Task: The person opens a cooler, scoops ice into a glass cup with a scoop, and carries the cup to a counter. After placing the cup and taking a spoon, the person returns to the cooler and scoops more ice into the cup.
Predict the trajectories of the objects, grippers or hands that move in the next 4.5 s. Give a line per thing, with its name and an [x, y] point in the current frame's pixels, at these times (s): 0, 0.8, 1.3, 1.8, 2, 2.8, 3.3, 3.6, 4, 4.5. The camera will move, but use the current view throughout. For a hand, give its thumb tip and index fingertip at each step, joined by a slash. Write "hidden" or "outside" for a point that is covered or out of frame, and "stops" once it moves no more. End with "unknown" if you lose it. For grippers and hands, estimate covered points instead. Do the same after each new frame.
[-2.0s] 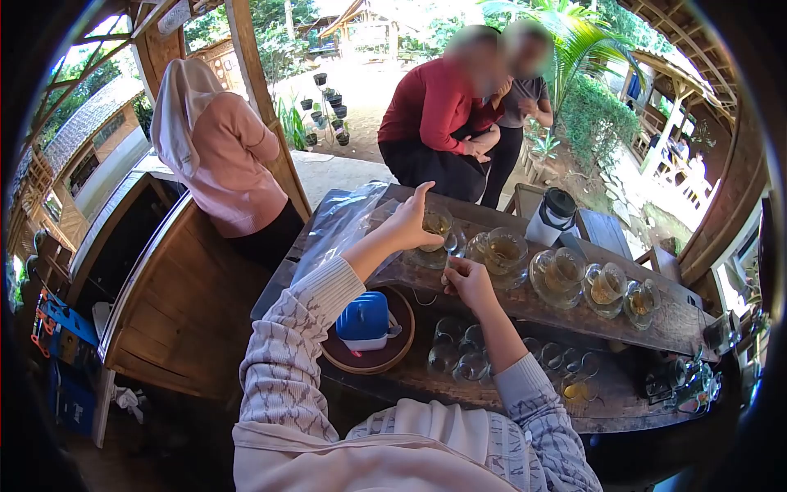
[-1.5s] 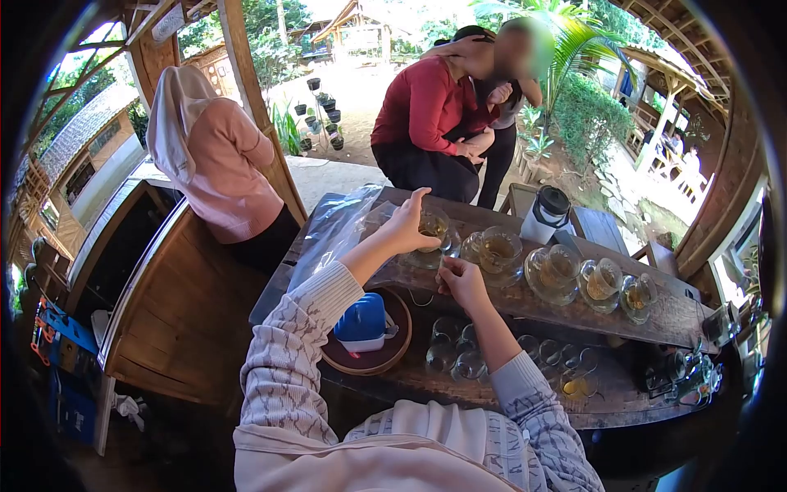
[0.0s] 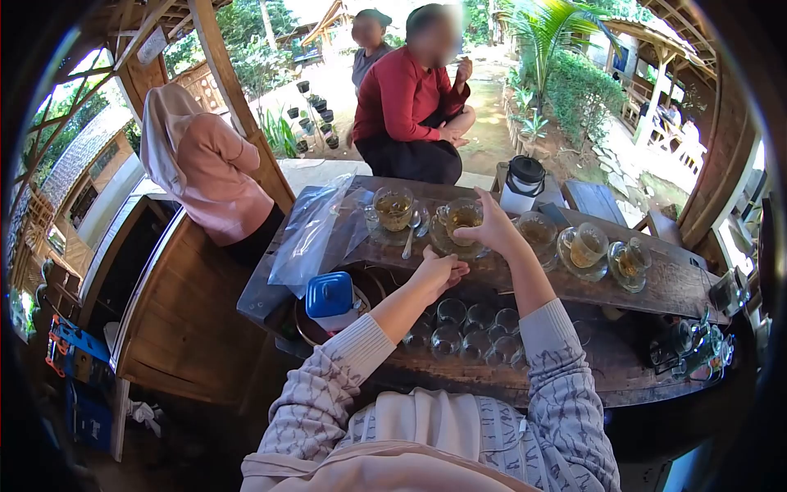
glass cup of tea with glass saucer: [462, 223] [459, 230] [466, 252] [434, 290] [407, 317] [282, 489] [224, 441] [186, 407] [150, 400] [115, 408]
left hand: [457, 255]/[439, 245] [458, 259]/[444, 238] [454, 286]/[432, 258] [422, 333]/[389, 301] [398, 367]/[362, 332] outside [242, 482]/[217, 468] [199, 442]/[185, 436] [158, 426]/[151, 425] [120, 431]/[116, 429]
right hand: [457, 234]/[481, 188] [457, 240]/[478, 196] [462, 269]/[485, 214] [433, 326]/[456, 249] [405, 359]/[423, 282] outside/[252, 482] [230, 474]/[190, 426] [186, 431]/[156, 388] [143, 416]/[123, 379] [111, 421]/[94, 391]

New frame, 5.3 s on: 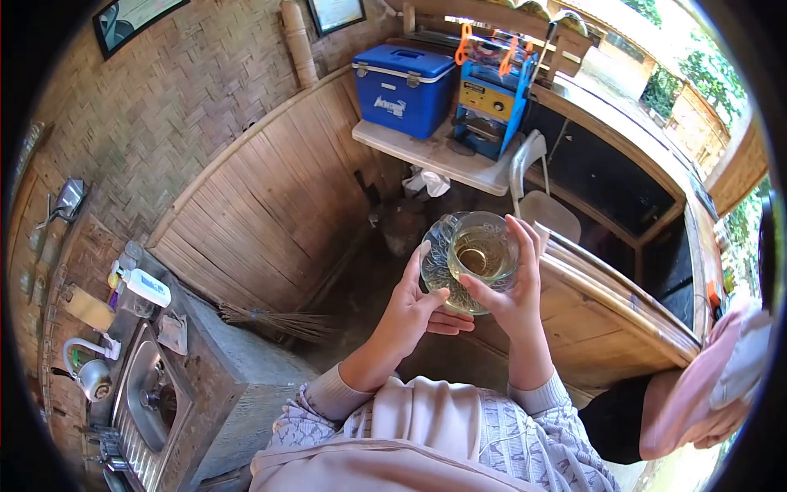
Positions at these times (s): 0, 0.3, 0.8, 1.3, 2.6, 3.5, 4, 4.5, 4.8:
glass cup of tea with glass saucer: [477, 256] [419, 185] [402, 115] [431, 99] [429, 136] stops
blue cooler lid with white underside: [405, 60] [405, 60] [405, 60] [405, 60] [405, 60] [405, 60] [403, 64] [407, 44] [421, 34]
left hand: [447, 290]/[428, 248] [397, 218]/[387, 189] [388, 140]/[383, 128] [420, 119]/[412, 113] [418, 148]/[420, 146] [408, 152]/[407, 145] [360, 58]/[353, 55] [379, 28]/[360, 22] [387, 12]/[373, 8]

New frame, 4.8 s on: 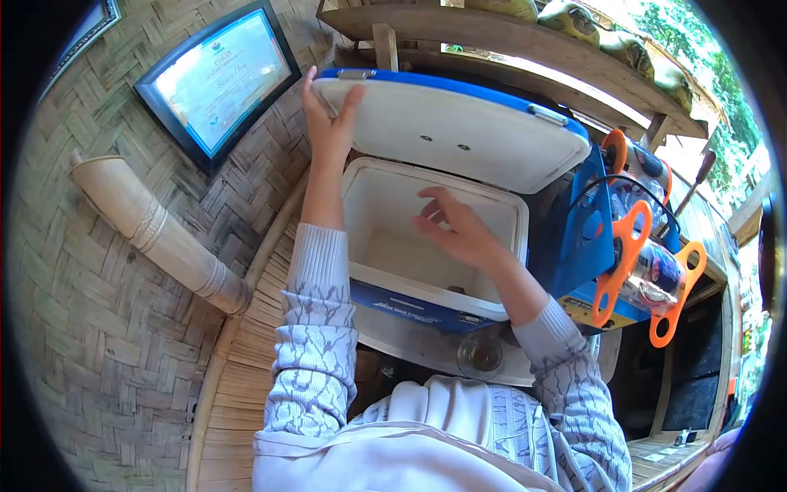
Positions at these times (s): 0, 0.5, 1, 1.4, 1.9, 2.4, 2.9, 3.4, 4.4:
metal ice scoop: [456, 290] [451, 304] [436, 296] [424, 290] [388, 244] [400, 262] [374, 285] [367, 268] [367, 253]
left hand: [363, 89]/[313, 72] [343, 113]/[347, 108] stops
right hand: [421, 222]/[424, 201] [439, 296]/[443, 285] [439, 301]/[438, 296] [432, 277]/[428, 268] [409, 241]/[406, 239] [409, 262]/[413, 258] [397, 288]/[396, 292] [387, 264]/[392, 272] [390, 248]/[397, 253]

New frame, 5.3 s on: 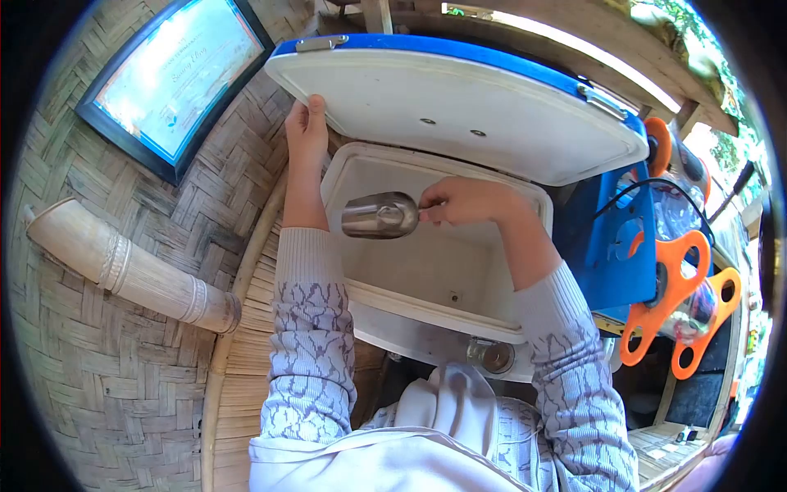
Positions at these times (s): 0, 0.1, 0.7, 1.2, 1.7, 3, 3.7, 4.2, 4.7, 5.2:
metal ice scoop: [382, 215] [396, 218] [528, 382] [512, 373] [512, 372] hidden [457, 295] [388, 266] [402, 241] [378, 273]
right hand: [424, 217]/[427, 218] [442, 226]/[444, 223] [552, 407]/[552, 403] [524, 399]/[526, 394] [523, 397]/[525, 393] [467, 240]/[468, 234] [464, 279]/[463, 273] [427, 257]/[416, 256] [429, 244]/[426, 242] [411, 275]/[405, 273]

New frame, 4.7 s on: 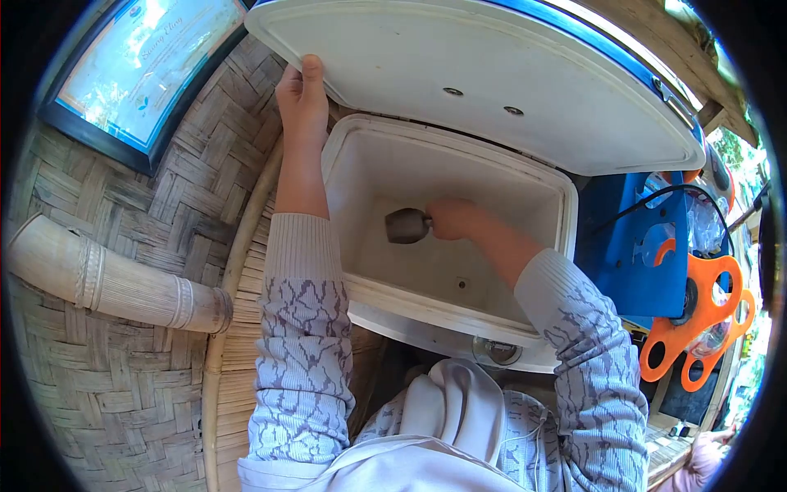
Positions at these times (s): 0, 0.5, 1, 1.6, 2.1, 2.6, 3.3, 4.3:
blue cooler lid with white underside: [480, 77] [476, 78] [473, 76] [477, 78] [477, 81] [495, 82] [519, 84] [564, 109]
metal ice scoop: [407, 225] [380, 258] [366, 246] [357, 248] [361, 244] [370, 248] [506, 299] [530, 366]
right hand: [438, 229]/[434, 225] [416, 261]/[409, 257] [397, 242]/[401, 245] [387, 258]/[394, 260] [395, 250]/[395, 246] [414, 252]/[403, 238] [555, 339]/[549, 313] [545, 394]/[549, 381]

